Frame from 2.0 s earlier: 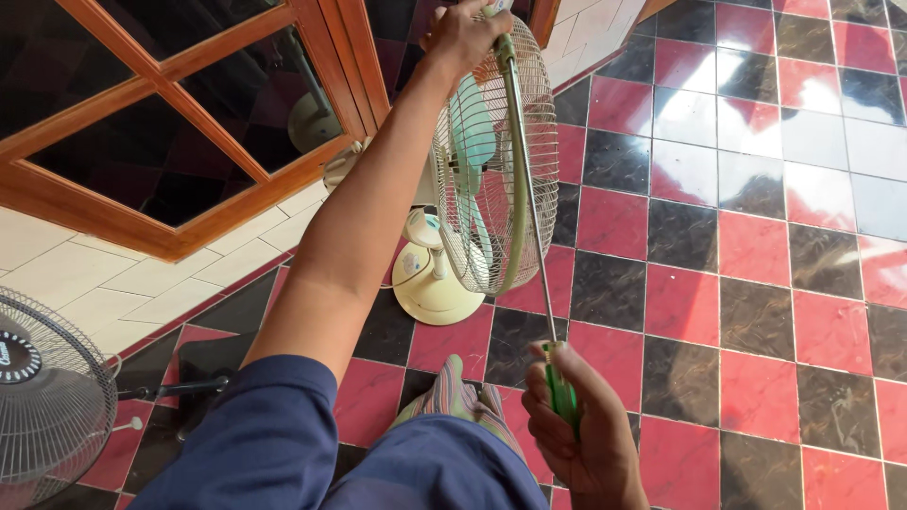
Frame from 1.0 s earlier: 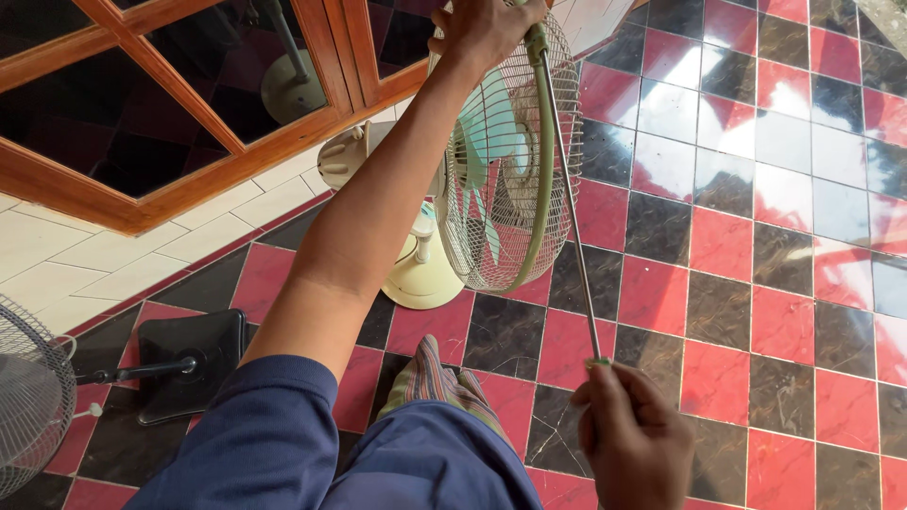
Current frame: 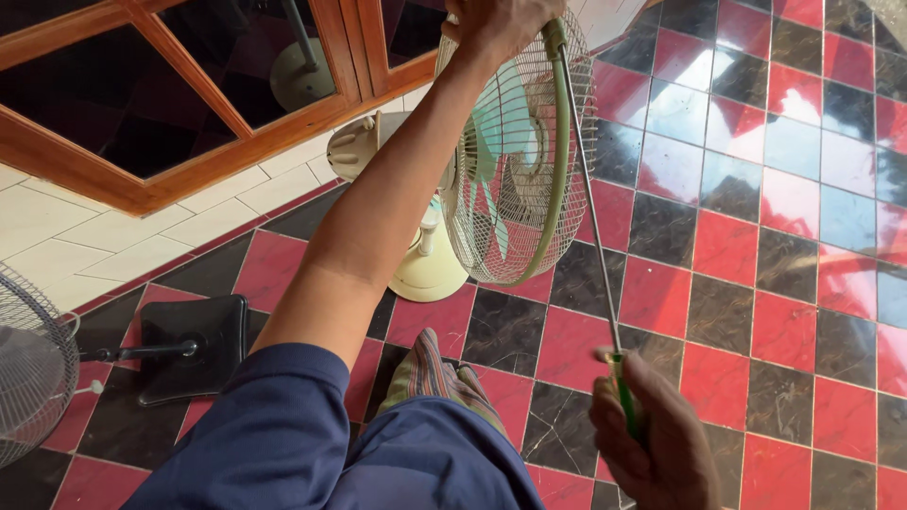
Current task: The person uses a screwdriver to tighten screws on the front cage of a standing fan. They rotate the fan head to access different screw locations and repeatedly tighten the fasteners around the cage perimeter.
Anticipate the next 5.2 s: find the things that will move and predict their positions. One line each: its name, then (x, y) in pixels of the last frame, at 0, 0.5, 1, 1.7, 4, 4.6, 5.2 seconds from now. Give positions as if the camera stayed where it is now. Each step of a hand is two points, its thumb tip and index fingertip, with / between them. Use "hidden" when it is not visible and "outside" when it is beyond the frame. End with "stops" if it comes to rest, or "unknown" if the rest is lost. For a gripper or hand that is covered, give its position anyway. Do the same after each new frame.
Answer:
long screwdriver with green handle: (604, 269) (611, 269) (621, 269) (621, 271) (623, 284) (611, 283) (593, 278)
right hand: (616, 366)/(608, 363) (623, 372)/(616, 368) (636, 389)/(628, 371) (625, 376)/(641, 370) (638, 381)/(632, 369) (618, 374)/(607, 382) (595, 371)/(587, 365)

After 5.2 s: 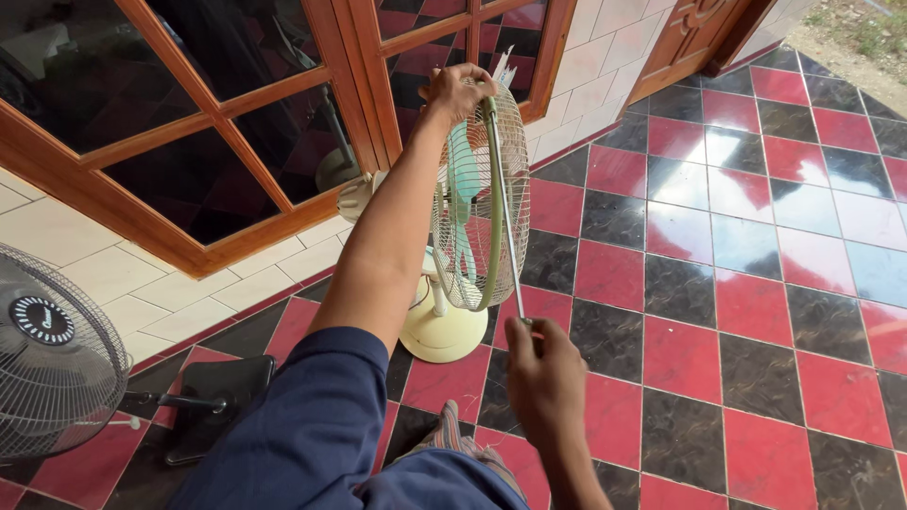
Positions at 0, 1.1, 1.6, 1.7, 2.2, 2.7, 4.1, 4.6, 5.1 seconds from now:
long screwdriver with green handle: (512, 255) (519, 257) (533, 253) (533, 257) (534, 252) (527, 270) (528, 261) stops
right hand: (516, 327)/(520, 334) (531, 340)/(527, 348) (549, 326)/(550, 331) (544, 334)/(551, 330) (548, 333)/(552, 342) (537, 337)/(526, 341) (531, 338)/(541, 341) (532, 337)/(519, 341) (551, 325)/(516, 341)

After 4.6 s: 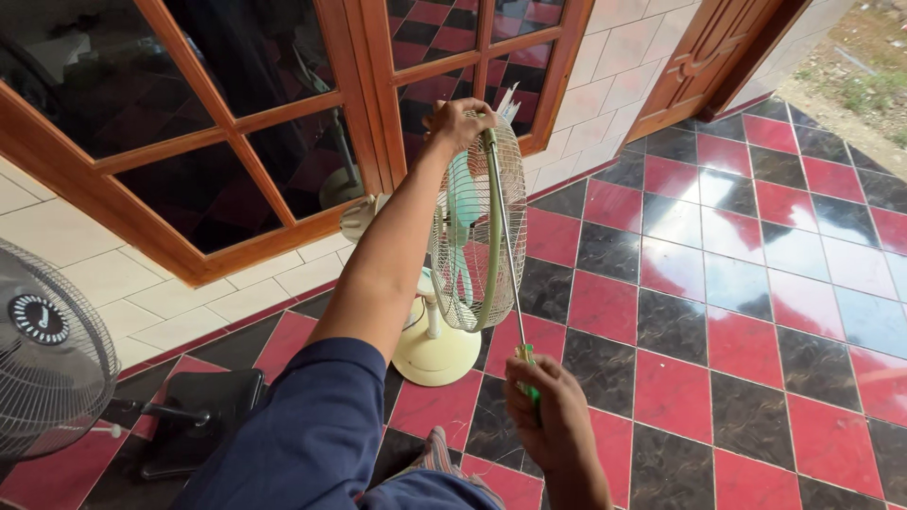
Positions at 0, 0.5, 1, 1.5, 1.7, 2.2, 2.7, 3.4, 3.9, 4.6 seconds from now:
long screwdriver with green handle: (513, 283) (518, 283) (520, 274) (526, 268) (525, 266) (515, 268) (526, 270) (526, 276) (525, 277) (528, 270)
left hand: (495, 124)/(492, 119) (501, 117)/(494, 117) (478, 106)/(488, 115) (499, 119)/(493, 115) (501, 118)/(494, 114) (502, 118)/(493, 116) (502, 120)/(495, 119) (500, 122)/(494, 120) stops
right hand: (523, 357)/(511, 360) (542, 345)/(508, 360) (544, 342)/(518, 359) (543, 345)/(537, 356) (537, 334)/(518, 351) (528, 341)/(516, 355) (532, 350)/(530, 358) (532, 349)/(542, 360) (542, 346)/(534, 357) (569, 332)/(536, 349)

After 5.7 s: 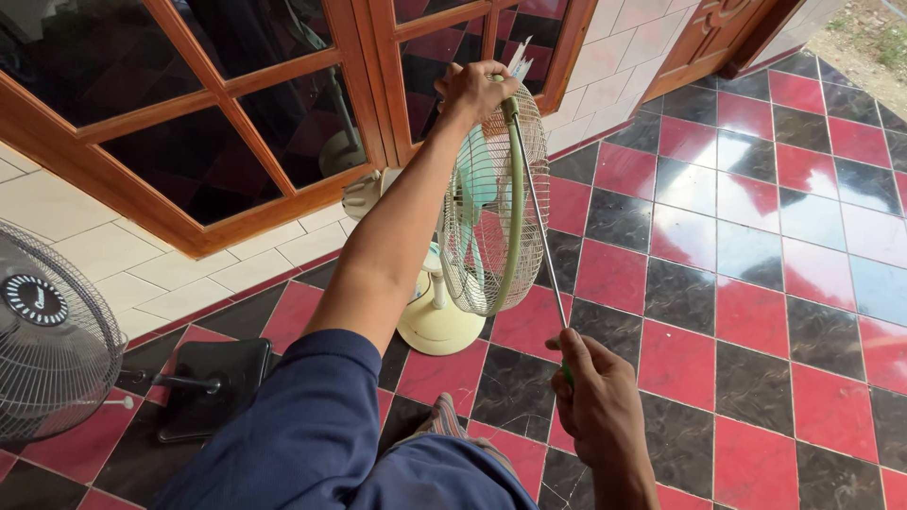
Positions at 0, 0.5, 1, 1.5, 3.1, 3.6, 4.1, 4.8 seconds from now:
long screwdriver with green handle: (548, 262) (575, 299) (602, 328) (577, 329) (550, 272) (618, 249) (612, 323) hidden
cream standing fan with mint blades: (476, 207) (477, 198) (476, 193) (471, 189) (463, 191) (467, 202) (470, 189) (470, 189)
left hand: (514, 86)/(507, 86) (509, 73)/(498, 68) (529, 90)/(507, 89) (514, 76)/(497, 83) (494, 73)/(476, 78) (538, 157)/(515, 134) (635, 343)/(639, 351) (588, 292)/(582, 289)
right hand: (572, 333)/(547, 346) (580, 397)/(563, 397) (585, 410)/(576, 413) (562, 394)/(555, 407) (518, 283)/(502, 280) (573, 333)/(571, 343) (601, 384)/(596, 381) (614, 274)/(607, 278)

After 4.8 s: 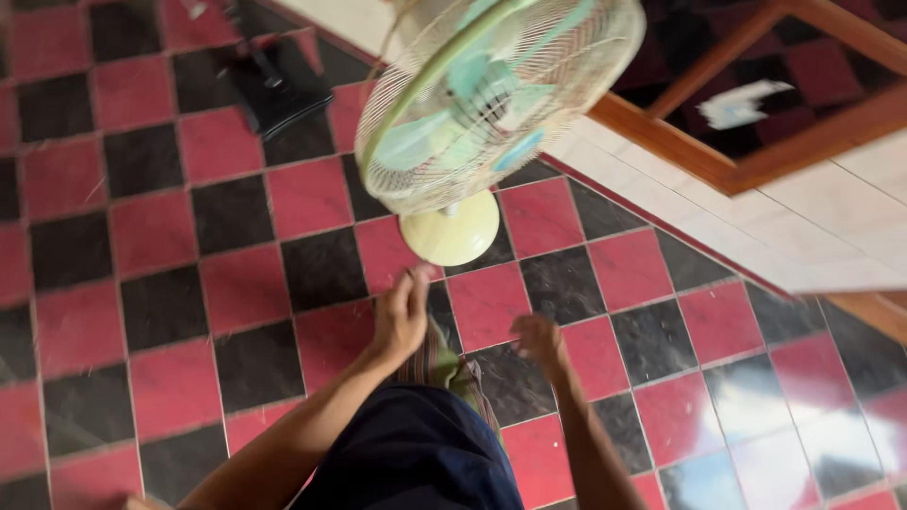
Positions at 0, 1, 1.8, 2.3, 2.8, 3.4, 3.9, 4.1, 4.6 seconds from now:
long screwdriver with green handle: hidden (333, 145) (262, 54) outside outside outside outside outside outside
cream standing fan with mint blades: (482, 113) (482, 113) (482, 113) outside outside outside outside outside (446, 11)
left hand: (421, 277)/(430, 274) (367, 170)/(354, 161) (285, 69)/(295, 71) outside outside outside outside outside outside
right hand: (521, 328)/(514, 324) (463, 129)/(464, 132) (428, 77)/(433, 81) (396, 61)/(407, 66) (378, 30)/(395, 35) (388, 17)/(409, 20) (389, 18)/(411, 18) (390, 25)/(412, 24) (393, 56)/(415, 54)

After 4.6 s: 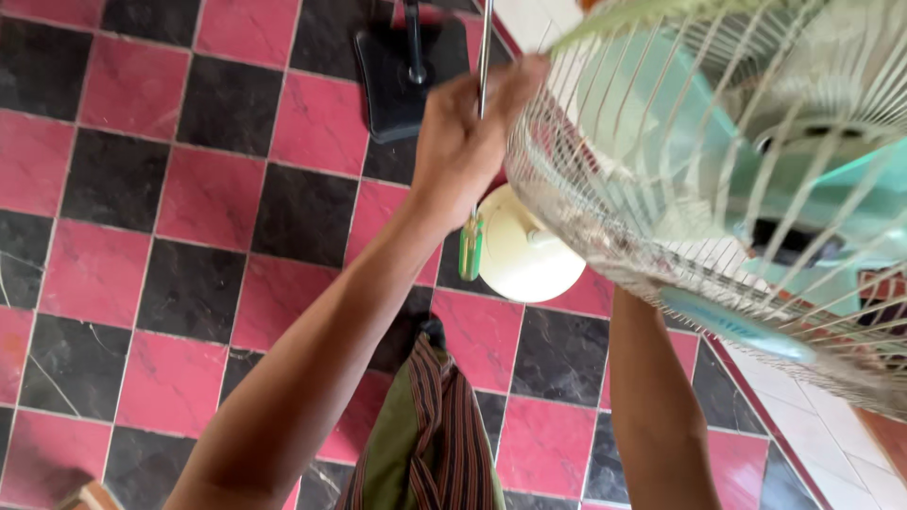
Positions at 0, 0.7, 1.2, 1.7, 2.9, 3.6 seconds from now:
long screwdriver with green handle: (482, 102) (481, 64) (446, 118) outside outside outside
cream standing fan with mint blades: (758, 205) (755, 197) (700, 185) stops
left hand: (533, 71)/(545, 91) outside/(522, 47) (484, 92)/(470, 128) outside outside outside
right hand: (618, 189)/(644, 191) (574, 290)/(599, 285) (606, 409)/(615, 392) outside unknown

